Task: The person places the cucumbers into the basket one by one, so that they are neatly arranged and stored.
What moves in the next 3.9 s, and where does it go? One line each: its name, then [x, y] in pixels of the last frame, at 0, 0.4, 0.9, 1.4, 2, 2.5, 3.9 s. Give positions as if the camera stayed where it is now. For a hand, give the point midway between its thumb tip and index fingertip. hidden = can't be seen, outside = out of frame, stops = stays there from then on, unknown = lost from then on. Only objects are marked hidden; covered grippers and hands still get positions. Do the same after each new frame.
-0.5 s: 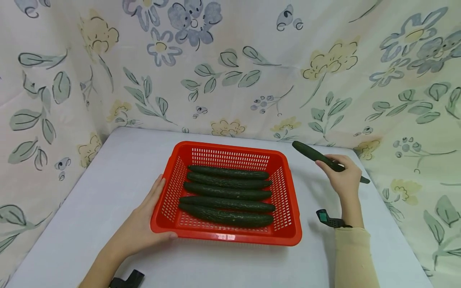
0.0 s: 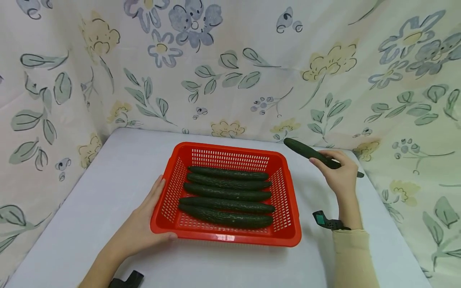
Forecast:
dark green cucumber: [322, 158] [309, 149] [267, 141] [230, 147] [232, 158] [228, 163] [229, 166]
right hand: [316, 155] [300, 149] [258, 141] [219, 148] [218, 159] [215, 164] [301, 164]

